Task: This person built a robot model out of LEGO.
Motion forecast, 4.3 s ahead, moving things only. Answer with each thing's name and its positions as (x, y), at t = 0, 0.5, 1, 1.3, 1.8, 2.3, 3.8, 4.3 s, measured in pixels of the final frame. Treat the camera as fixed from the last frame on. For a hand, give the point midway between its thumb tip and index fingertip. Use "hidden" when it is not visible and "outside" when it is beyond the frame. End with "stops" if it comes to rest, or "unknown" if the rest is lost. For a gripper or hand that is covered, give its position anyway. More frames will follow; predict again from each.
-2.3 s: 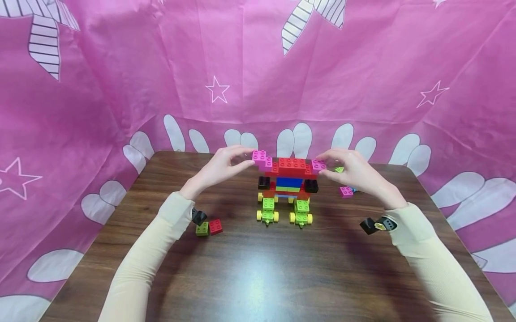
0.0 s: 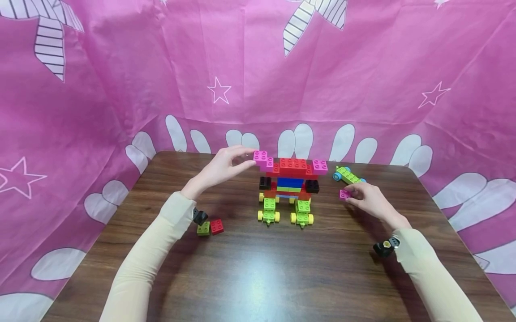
small pink square brick: (344, 194) (343, 200) (342, 200) (344, 188) (343, 169) (341, 164) (329, 160) (328, 160)
right hand: (353, 197) (350, 202) (349, 201) (350, 190) (350, 171) (349, 165) (338, 161) (338, 162)

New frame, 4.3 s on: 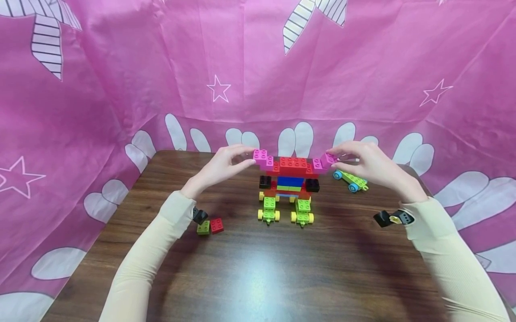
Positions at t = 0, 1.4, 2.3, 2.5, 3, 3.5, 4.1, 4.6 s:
left hand: (261, 158) (325, 165) stops

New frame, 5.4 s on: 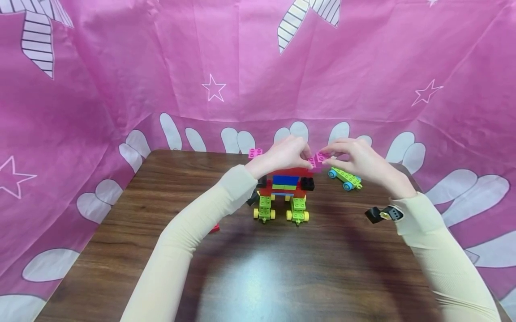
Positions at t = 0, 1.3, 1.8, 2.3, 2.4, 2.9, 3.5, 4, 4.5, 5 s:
small red square brick: hidden (212, 225) (212, 225) (212, 225) (212, 225) (217, 220) (224, 211) (225, 209) (228, 199) (224, 176)
left hand: (320, 165) (276, 135) (239, 140) (229, 201) (225, 211) (225, 219) (224, 214) (225, 212) (228, 201) (223, 177)

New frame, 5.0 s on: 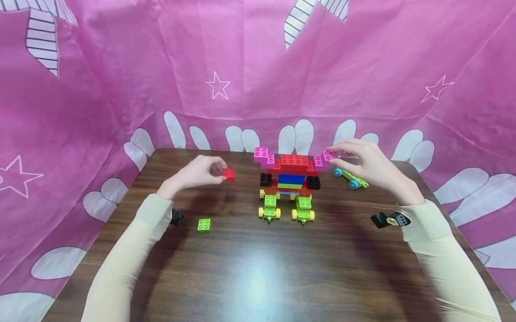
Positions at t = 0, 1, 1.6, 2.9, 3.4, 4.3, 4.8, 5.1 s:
small red square brick: (229, 175) (256, 128) (294, 145) (297, 156) stops
left hand: (228, 176) (256, 129) (295, 145) (298, 158) (298, 157) (300, 156) (303, 156) (304, 156)

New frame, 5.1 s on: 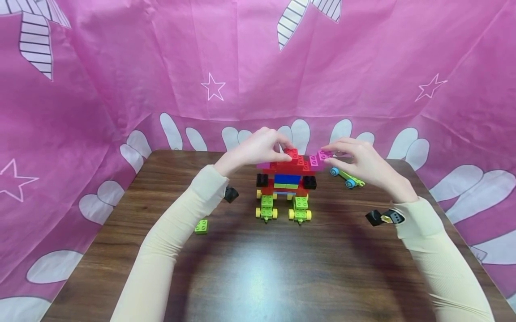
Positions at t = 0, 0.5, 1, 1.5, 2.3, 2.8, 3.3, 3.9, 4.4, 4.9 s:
left hand: (300, 156) (300, 156) (300, 156) (299, 156) (295, 156) (295, 155) (279, 139) (223, 160) (210, 207) (200, 231)

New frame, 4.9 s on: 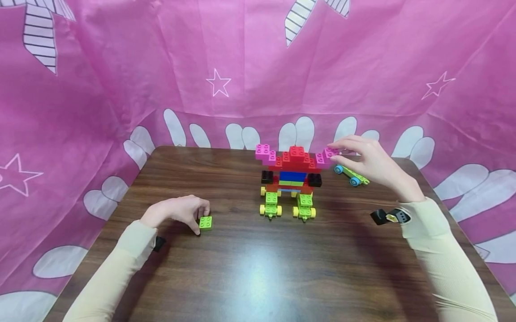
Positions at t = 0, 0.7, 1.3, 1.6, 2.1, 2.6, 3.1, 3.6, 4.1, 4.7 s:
small lime green square brick: (206, 223) (215, 208) (218, 171) (226, 155) (242, 131) (278, 134) (301, 146) stops
left hand: (205, 228) (214, 210) (217, 173) (225, 154) (242, 131) (278, 134) (300, 145) (303, 146) stops

